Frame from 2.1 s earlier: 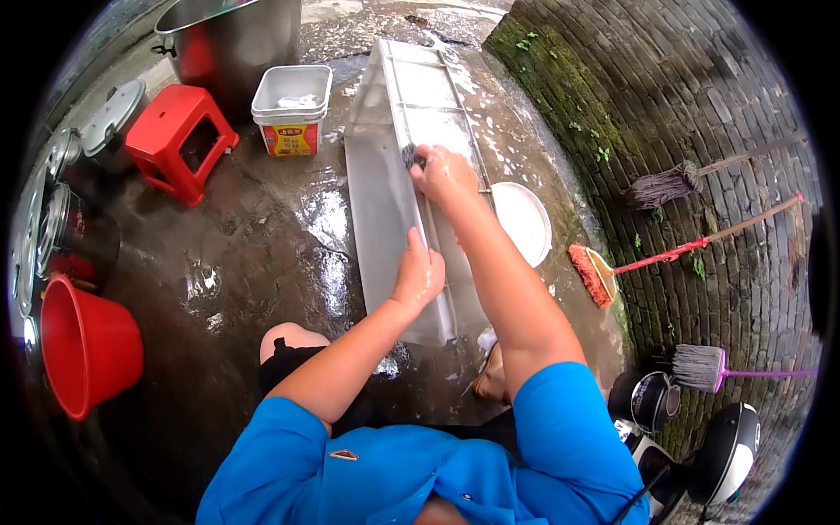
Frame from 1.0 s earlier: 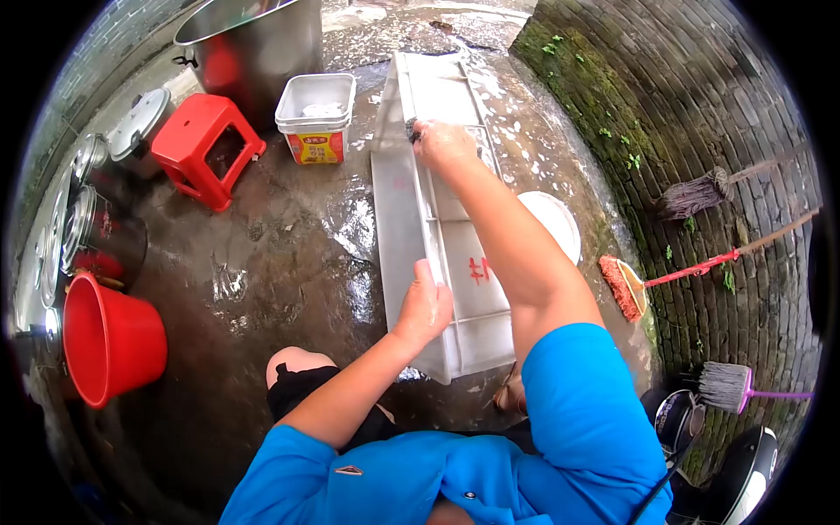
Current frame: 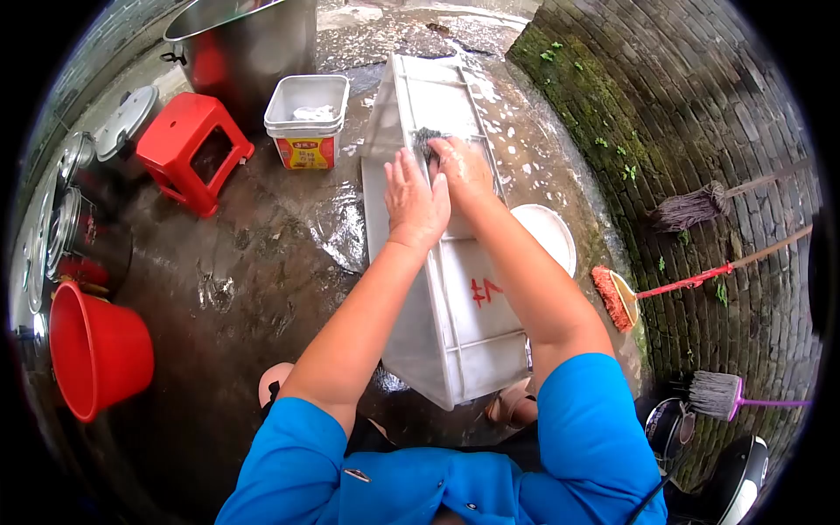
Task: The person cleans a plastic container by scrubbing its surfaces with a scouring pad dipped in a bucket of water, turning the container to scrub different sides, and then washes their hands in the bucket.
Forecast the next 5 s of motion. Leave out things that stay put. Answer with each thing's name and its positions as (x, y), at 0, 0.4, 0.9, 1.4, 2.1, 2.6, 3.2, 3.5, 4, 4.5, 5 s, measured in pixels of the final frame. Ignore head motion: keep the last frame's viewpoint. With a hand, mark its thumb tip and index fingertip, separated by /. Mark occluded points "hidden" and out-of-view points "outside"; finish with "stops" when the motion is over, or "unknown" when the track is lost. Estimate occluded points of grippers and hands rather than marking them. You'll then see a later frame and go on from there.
large white plastic crate: (440, 230) (449, 228) (452, 232) (452, 231) (451, 231) (451, 236) (454, 242) (452, 240) (452, 241) (456, 240) (478, 240)
steel wool scouring pad: (427, 142) (466, 142) (468, 143) (463, 146) (467, 195) (446, 197) (449, 226) (472, 226) (474, 247) (487, 278) (526, 245)
left hand: (440, 184)/(405, 153) (435, 209)/(413, 172) (439, 210)/(422, 171) unknown
right hand: (437, 164)/(432, 149) (470, 153)/(468, 152) (477, 152)/(475, 149) (474, 151)/(474, 151) (479, 205)/(477, 197) (454, 211)/(447, 199) (465, 243)/(461, 232) (486, 242)/(476, 230) (491, 273)/(478, 255) (495, 300)/(493, 283) (521, 240)/(516, 232)

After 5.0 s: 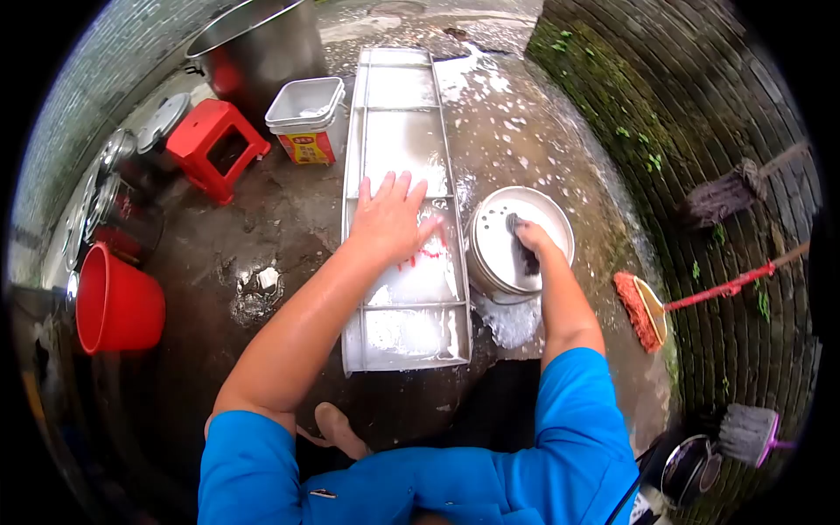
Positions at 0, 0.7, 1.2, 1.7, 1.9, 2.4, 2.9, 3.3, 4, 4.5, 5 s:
large white plastic crate: (403, 203) (399, 198) (386, 202) (399, 208) (402, 203) (344, 192) (350, 190) (347, 179) (322, 197) stops
steel wool scouring pad: (521, 236) (358, 141) (385, 128) (355, 118) (368, 148) (524, 161) hidden hidden (428, 109) (376, 121) (410, 141)
left hand: (434, 216)/(418, 177) (388, 165)/(374, 144) (364, 166)/(342, 128) (374, 171)/(355, 156) (377, 167)/(357, 146) (326, 153)/(329, 129) (318, 142)/(313, 117) (334, 122)/(311, 117) (377, 138)/(364, 113) (399, 165)/(360, 115) (384, 139)/(369, 114)
right hand: (513, 229)/(512, 223) (371, 146)/(365, 129) (396, 122)/(392, 120) (364, 130)/(362, 119) (378, 159)/(377, 150) (521, 166)/(527, 158) (510, 250)/(512, 244) (505, 265)/(510, 261) (433, 115)/(428, 103) (386, 132)/(382, 129) (418, 148)/(420, 143)

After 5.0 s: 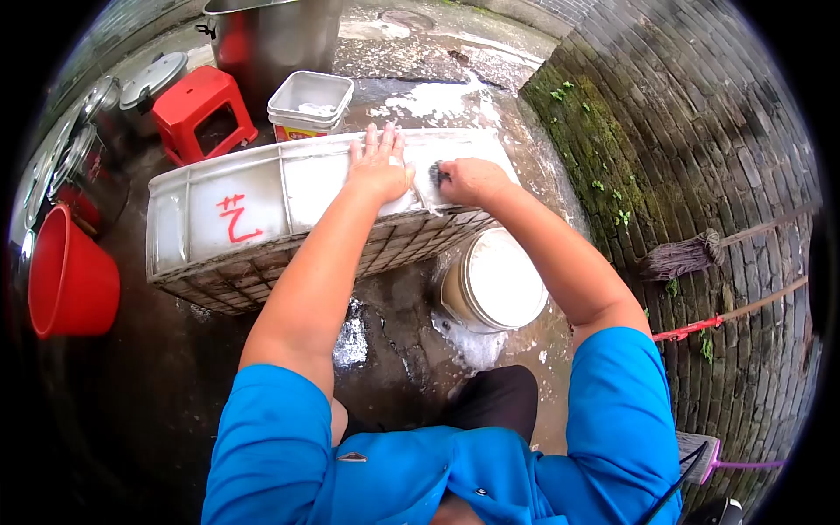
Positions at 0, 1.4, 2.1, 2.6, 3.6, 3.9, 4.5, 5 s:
steel wool scouring pad: (438, 173) (451, 136) (429, 149) (487, 181) (495, 169) (500, 166) (542, 231) (498, 286)
left hand: (412, 164)/(398, 133) (417, 175)/(390, 133) (418, 178)/(413, 141) stops
right hand: (448, 184)/(446, 177) (456, 143)/(451, 139) (440, 159)/(434, 154) (494, 190)/(494, 182) (503, 175)/(497, 170) (508, 173)/(505, 165) (541, 230)/(543, 225) (498, 273)/(484, 266)

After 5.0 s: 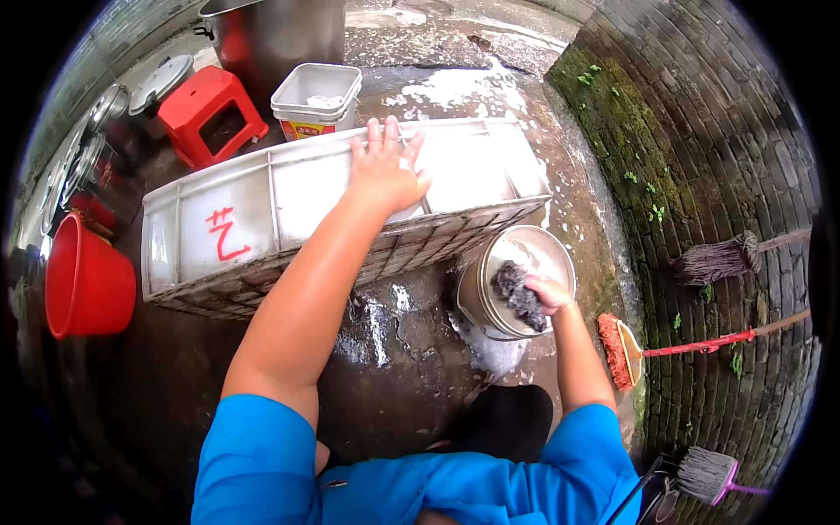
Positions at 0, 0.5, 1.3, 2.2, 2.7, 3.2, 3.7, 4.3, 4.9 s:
large white plastic crate: (334, 214) (330, 220) (312, 220) (373, 204) (370, 208) (377, 202) (344, 223) (328, 227) (397, 184)
steel wool scouring pad: (518, 293) (382, 149) (385, 226) (449, 170) (475, 148) (553, 253) (551, 285) (488, 138) (516, 298)
right hand: (519, 279)/(504, 270) (390, 161)/(399, 147) (403, 239)/(389, 231) (492, 304)/(488, 301) (494, 153)/(497, 142) (551, 245)/(558, 242) (548, 282)/(539, 271) (491, 142)/(498, 137) (512, 310)/(519, 307)

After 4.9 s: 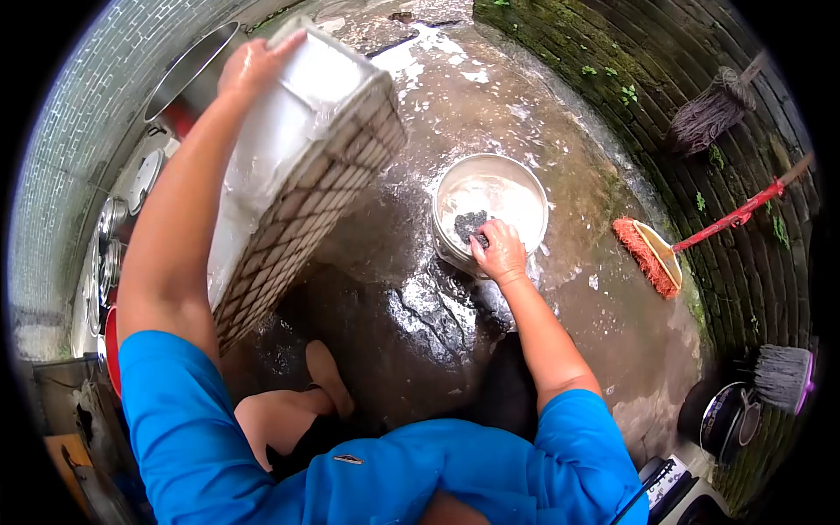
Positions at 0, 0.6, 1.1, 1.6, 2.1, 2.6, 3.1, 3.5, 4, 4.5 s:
large white plastic crate: (291, 177) (351, 110) (341, 76) outside outside (317, 1) (325, 4) (323, 3) outside outside
steel wool scouring pad: (472, 228) (473, 227) (422, 131) outside (360, 5) outside (360, 5) outside outside (384, 3)
left hand: (304, 34)/(269, 55) (259, 66)/(259, 64) (299, 46)/(306, 39) outside (324, 13)/(360, 39) (333, 10)/(357, 35) (333, 23)/(355, 44) (332, 19)/(357, 40) (337, 20)/(362, 38) (349, 4)/(370, 21)
right hand: (472, 241)/(480, 236) (474, 236)/(481, 230) (475, 255)/(476, 251) outside (362, 7)/(375, 4) outside (372, 3)/outside outside outside outside/(401, 3)

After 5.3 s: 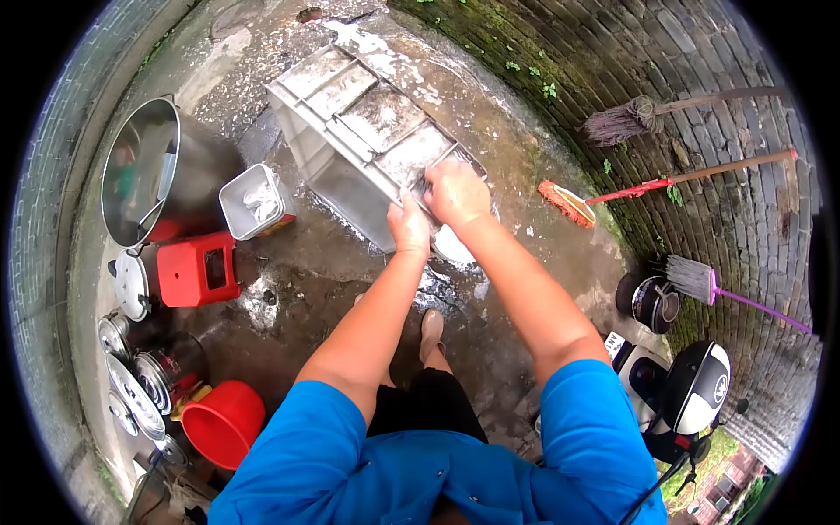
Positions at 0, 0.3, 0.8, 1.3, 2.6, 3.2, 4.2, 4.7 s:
large white plastic crate: (367, 144) (366, 147) (358, 145) (351, 147) (355, 148) (350, 147) (343, 142) (361, 144)
steel wool scouring pad: (428, 185) (448, 165) (389, 171) (385, 183) (392, 167) (391, 189) (358, 138) (522, 191)
left hand: (403, 192)/(414, 195) (400, 195)/(413, 203) (400, 197)/(408, 203) (403, 199)/(406, 197) (354, 143)/(341, 158) (349, 143)/(339, 158) (344, 154)/(341, 158) (366, 150)/(342, 150)
right hand: (429, 202)/(430, 192) (449, 178)/(449, 175) (404, 179)/(404, 172) (392, 195)/(389, 184) (404, 166)/(401, 161) (402, 194)/(403, 193) (359, 147)/(359, 134) (534, 167)/(524, 172)

